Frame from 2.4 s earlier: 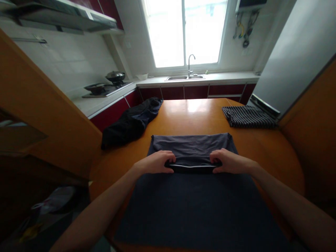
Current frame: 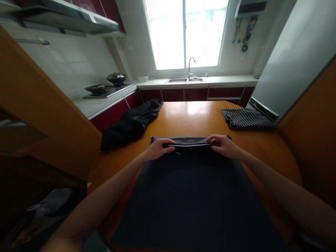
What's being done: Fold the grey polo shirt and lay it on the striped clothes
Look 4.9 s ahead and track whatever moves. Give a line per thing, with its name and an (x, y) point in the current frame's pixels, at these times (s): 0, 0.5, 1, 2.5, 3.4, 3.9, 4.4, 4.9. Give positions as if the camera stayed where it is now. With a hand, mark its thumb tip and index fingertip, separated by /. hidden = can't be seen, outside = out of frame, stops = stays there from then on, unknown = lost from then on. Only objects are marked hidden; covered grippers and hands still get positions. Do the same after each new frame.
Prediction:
grey polo shirt: (192, 189) (190, 166) (190, 163) (191, 162) (190, 162) (190, 159) (190, 160) (190, 162)
left hand: (176, 148)/(176, 144) (177, 116)/(176, 118) (179, 119)/(179, 117) (180, 117)/(178, 117) (179, 124)/(180, 124) (176, 123)/(177, 117) (167, 121)/(166, 121) (165, 119)/(165, 121)
right hand: (211, 147)/(206, 143) (202, 116)/(200, 116) (200, 116)/(201, 116) (200, 117)/(200, 117) (202, 123)/(201, 124) (203, 123)/(205, 122) (206, 123)/(208, 124) (213, 119)/(214, 121)

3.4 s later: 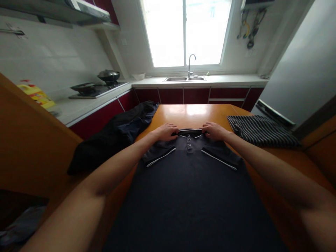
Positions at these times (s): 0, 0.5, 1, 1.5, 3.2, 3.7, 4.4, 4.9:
left hand: (177, 135)/(178, 134) (173, 136)/(174, 127) (162, 132)/(160, 131) (160, 128)/(160, 130) (191, 130)/(193, 126) (177, 123)/(177, 120) (173, 128)/(176, 129) (179, 134)/(184, 128)
right hand: (205, 134)/(204, 135) (207, 136)/(209, 135) (211, 136)/(213, 136) (218, 128)/(219, 130) (191, 127)/(189, 124) (199, 121)/(198, 119) (205, 129)/(202, 129) (204, 134)/(202, 133)

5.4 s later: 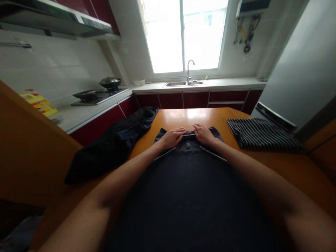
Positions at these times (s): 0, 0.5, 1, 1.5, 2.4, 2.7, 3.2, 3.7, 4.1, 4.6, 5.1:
grey polo shirt: (190, 188) (190, 188) (190, 188) (190, 188) (190, 187) (190, 188) (190, 188) (189, 190) (192, 217) (192, 239) (192, 233)
left hand: (184, 136)/(189, 133) (190, 137)/(189, 130) (162, 129)/(162, 126) (180, 136)/(178, 129) (167, 127)/(168, 124) (164, 129)/(160, 132) (167, 131)/(164, 129) (161, 129)/(158, 127) (150, 157)/(148, 155) (139, 190)/(142, 189) (169, 189)/(174, 185)
right hand: (195, 130)/(193, 126) (196, 131)/(199, 126) (196, 131)/(199, 127) (202, 126)/(208, 122) (218, 123)/(216, 125) (210, 127)/(215, 128) (208, 129)/(211, 129) (217, 129)/(216, 127) (231, 157)/(226, 153) (245, 199)/(232, 197) (213, 192)/(210, 186)

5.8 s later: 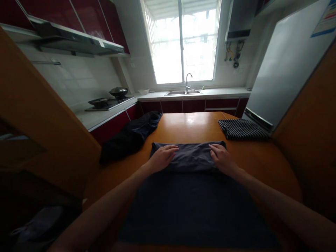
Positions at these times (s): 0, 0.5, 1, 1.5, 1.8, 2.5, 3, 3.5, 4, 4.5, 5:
left hand: (177, 156)/(181, 152) (179, 153)/(177, 146) (162, 144)/(160, 140) (182, 166)/(183, 155) (166, 152)/(164, 145) (180, 169)/(185, 157) (181, 167)/(183, 169) (181, 162)/(183, 162) (180, 169)/(182, 155) (152, 168)/(154, 157) (136, 247)/(151, 221)
right hand: (209, 153)/(205, 148) (197, 154)/(199, 146) (215, 143)/(217, 138) (193, 163)/(193, 153) (201, 151)/(202, 145) (211, 143)/(208, 138) (216, 167)/(212, 167) (212, 164)/(212, 167) (198, 164)/(197, 153) (222, 167)/(218, 155) (254, 237)/(240, 223)

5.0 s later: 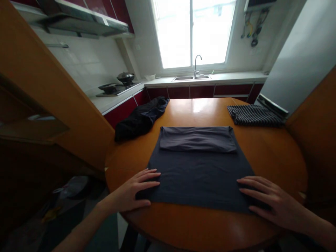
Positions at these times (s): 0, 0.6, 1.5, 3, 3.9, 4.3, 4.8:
grey polo shirt: (198, 166) (198, 165) (197, 137) stops
left hand: (149, 202)/(161, 185) (146, 184)/(155, 178) (165, 125)/(162, 128) (189, 133)/(188, 127) (194, 144)/(193, 135) (176, 147)/(176, 137) (183, 136)/(181, 129)
right hand: (250, 204)/(240, 193) (265, 196)/(248, 188) (231, 123)/(235, 130) (206, 132)/(209, 126) (198, 144)/(198, 136) (213, 145)/(215, 136) (229, 132)/(229, 128)

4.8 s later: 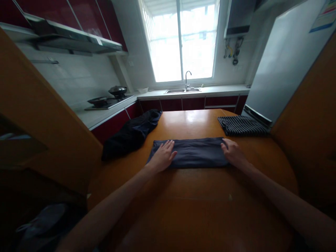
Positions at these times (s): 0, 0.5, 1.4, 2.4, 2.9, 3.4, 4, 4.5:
grey polo shirt: (190, 153) (190, 153) (188, 152) hidden hidden (205, 150) (206, 151) (204, 152)
left hand: (177, 151)/(175, 143) (205, 148)/(201, 141) unknown

